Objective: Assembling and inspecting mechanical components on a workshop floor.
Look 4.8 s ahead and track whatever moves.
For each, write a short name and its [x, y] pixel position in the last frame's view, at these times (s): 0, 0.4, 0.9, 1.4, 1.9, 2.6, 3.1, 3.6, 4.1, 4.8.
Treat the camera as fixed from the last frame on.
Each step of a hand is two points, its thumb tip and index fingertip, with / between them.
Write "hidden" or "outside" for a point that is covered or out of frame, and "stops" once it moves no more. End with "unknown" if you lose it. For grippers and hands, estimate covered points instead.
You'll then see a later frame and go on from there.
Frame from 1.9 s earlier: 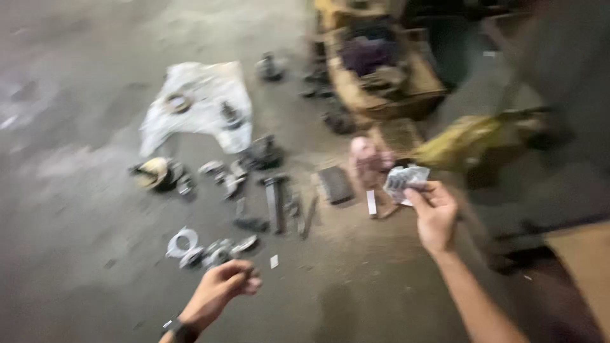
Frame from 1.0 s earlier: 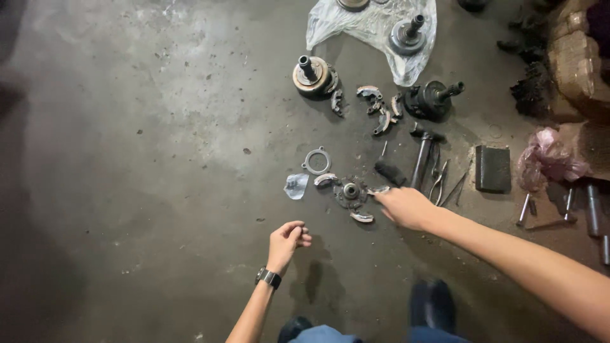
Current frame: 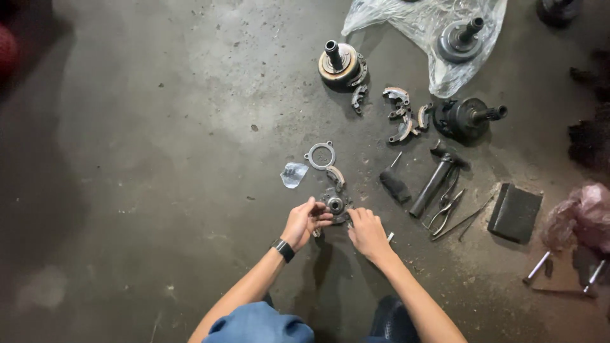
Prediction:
curved clutch shoe: [357, 216] [354, 223] [352, 229] hidden hidden hidden hidden hidden hidden [352, 227]
left hand: [311, 199]/[322, 208] [314, 205]/[335, 209] [312, 220]/[315, 215] [315, 215]/[321, 205] [309, 214]/[313, 210] [311, 213]/[319, 210] [319, 213]/[324, 214] [312, 213]/[316, 211] [317, 199]/[323, 193] [268, 178]/[269, 176]
right hand: [351, 231]/[350, 211] [340, 223]/[339, 213] [349, 200]/[350, 196] [349, 210]/[347, 202] [334, 208]/[335, 202] [330, 209]/[327, 201] [328, 216]/[326, 207] [336, 223]/[336, 216] [347, 228]/[349, 213] [348, 230]/[352, 215]

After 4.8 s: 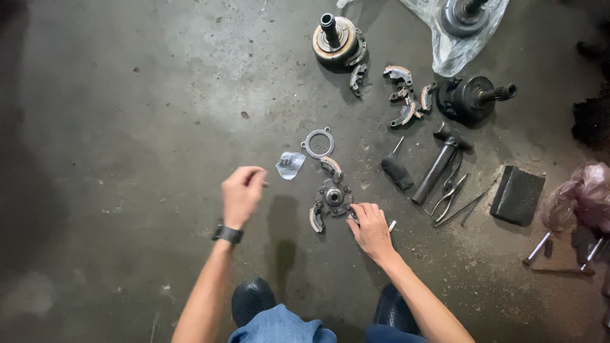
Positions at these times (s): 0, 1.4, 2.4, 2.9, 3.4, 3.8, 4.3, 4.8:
round clutch plate with hub: [334, 197] [342, 194] [339, 196] [339, 193] [340, 203] [350, 204] stops
curved clutch shoe: [332, 168] [344, 178] hidden hidden hidden hidden hidden hidden
curved clutch shoe: [315, 218] [326, 202] hidden hidden hidden hidden hidden hidden
curved clutch shoe: [353, 218] [355, 224] [362, 199] [353, 191] [354, 196] hidden hidden hidden
left hand: [262, 172]/[262, 170] [321, 211]/[319, 193] [338, 221]/[330, 173] [338, 220]/[331, 174] [343, 232]/[329, 182] [361, 241]/[337, 172] [360, 240]/[349, 173] [356, 242]/[330, 165]
right hand: [349, 222]/[353, 206] [364, 192]/[368, 168] [367, 208]/[375, 190] [363, 206]/[357, 186] [365, 191]/[367, 180] [374, 207]/[349, 188] [359, 225]/[363, 172] [359, 221]/[347, 175]

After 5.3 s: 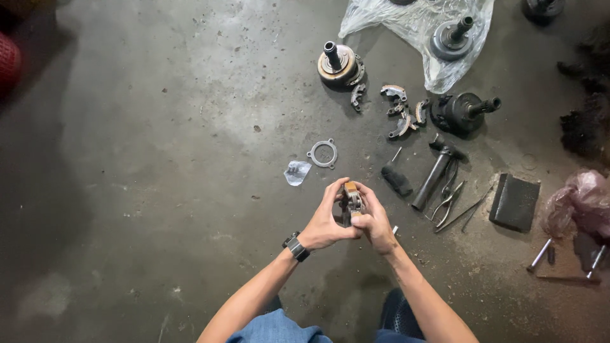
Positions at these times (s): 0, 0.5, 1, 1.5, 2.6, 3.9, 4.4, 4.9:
small clear plastic packet: [296, 172] [296, 172] [296, 172] [296, 172] [296, 172] [311, 193] [291, 200] [294, 199]
round clutch plate with hub: [349, 205] [348, 218] [349, 201] [331, 215] [338, 214] stops
thin metal hook rod: [477, 209] [477, 209] [477, 209] [477, 209] [477, 209] [478, 226] [491, 192] [400, 192]
left hand: [359, 234]/[347, 178] [346, 243]/[357, 193] [357, 229]/[349, 174] [341, 234]/[335, 195] [339, 234]/[328, 196] [297, 196]/[298, 194] [295, 204]/[292, 200] [299, 201]/[295, 202]
right hand: [355, 220]/[353, 184] [364, 198]/[346, 190] [353, 216]/[353, 179] [350, 216]/[365, 191] [362, 213]/[362, 207] [474, 215]/[482, 218] [476, 206]/[485, 214] [344, 194]/[340, 190]

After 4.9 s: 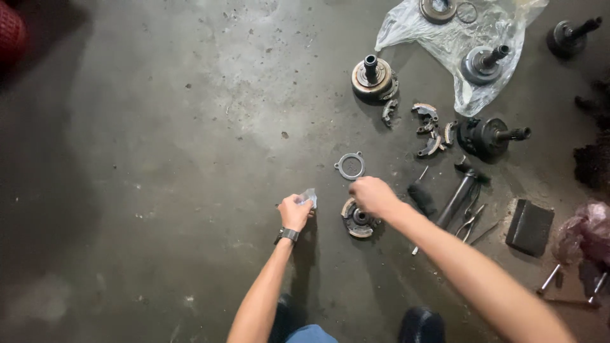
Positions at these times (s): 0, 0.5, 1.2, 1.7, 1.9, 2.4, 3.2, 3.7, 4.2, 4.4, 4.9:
small clear plastic packet: [308, 198] [314, 202] [329, 207] [340, 209] [344, 209] [319, 216] [294, 178] [283, 186] stops
thin metal hook rod: [415, 204] [323, 192] [375, 214] [425, 235] stops
small dark clutch springs: hidden hidden hidden hidden hidden hidden [370, 225] [354, 242] hidden hidden hidden
left hand: [309, 200]/[305, 200] [313, 204]/[309, 205] [325, 211]/[323, 202] [324, 198]/[342, 193] [336, 189]/[337, 193] [307, 178]/[313, 188] [303, 189]/[301, 177] [352, 248]/[355, 242] [339, 238]/[339, 237] [341, 229]/[339, 226] [361, 233]/[361, 230]
right hand: [358, 199]/[354, 194] [330, 192]/[336, 191] [402, 208]/[408, 203] [351, 206]/[347, 200] [344, 195]/[345, 190] [328, 238]/[328, 232] [374, 203]/[358, 204] [358, 239]/[354, 227] [369, 229]/[368, 216] [379, 228]/[376, 221] [380, 235]/[374, 233]

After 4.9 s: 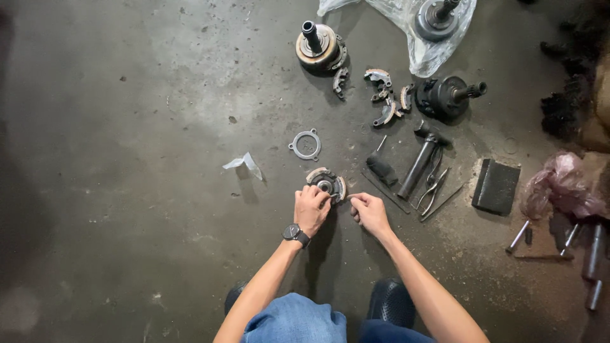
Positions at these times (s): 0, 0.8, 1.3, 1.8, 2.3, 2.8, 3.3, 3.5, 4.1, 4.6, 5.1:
round clutch plate with hub: [325, 187] [321, 192] [325, 195] [325, 195] [325, 195] [325, 195] [320, 200] [312, 200] stops
small dark clutch springs: hidden hidden hidden [332, 221] [333, 209] hidden hidden hidden [331, 220] [334, 223] hidden
left hand: [330, 200]/[329, 197] [304, 190]/[300, 167] [320, 220]/[322, 208] [327, 225]/[328, 220] [323, 213]/[322, 209] [329, 211]/[329, 209] [317, 223]/[298, 199] [322, 222]/[302, 182] [329, 227]/[329, 215] [328, 223]/[329, 225] [322, 216]/[321, 214]
right hand: [353, 200]/[348, 198] [337, 214]/[333, 208] [341, 221]/[343, 210] [338, 223]/[335, 216] [346, 207]/[342, 202] [356, 206]/[353, 205] [342, 207]/[342, 192] [338, 216]/[333, 213] [338, 224]/[335, 217] [339, 227]/[337, 220] [356, 213]/[355, 201]

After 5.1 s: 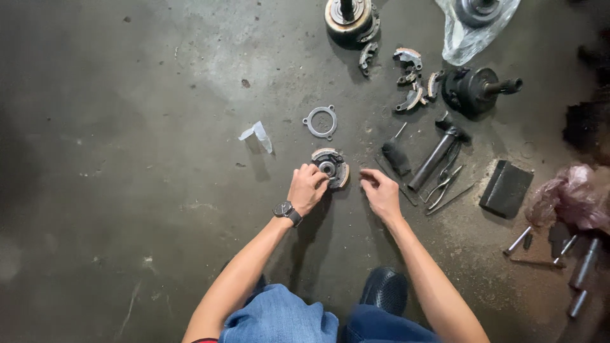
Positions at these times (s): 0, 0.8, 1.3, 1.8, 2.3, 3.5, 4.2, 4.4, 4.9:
round clutch plate with hub: [328, 169] [334, 164] [339, 168] [338, 168] [338, 165] [339, 166] [335, 178] [336, 181] [339, 187]
thin metal hook rod: [398, 183] [390, 172] [386, 166] [366, 166] hidden [337, 173] hidden hidden hidden
left hand: [327, 182]/[326, 180] [322, 194]/[325, 145] [331, 194]/[328, 151] [337, 197]/[326, 154] [321, 177]/[312, 155] [329, 173]/[326, 158] [331, 175]/[329, 167] stops
right hand: [361, 183]/[361, 171] [387, 172]/[393, 173] [388, 178]/[397, 177] [371, 169]/[371, 163] [349, 167]/[358, 169] [346, 179]/[343, 178] [342, 186]/[340, 182] [343, 183]/[341, 180] [333, 173]/[335, 172]

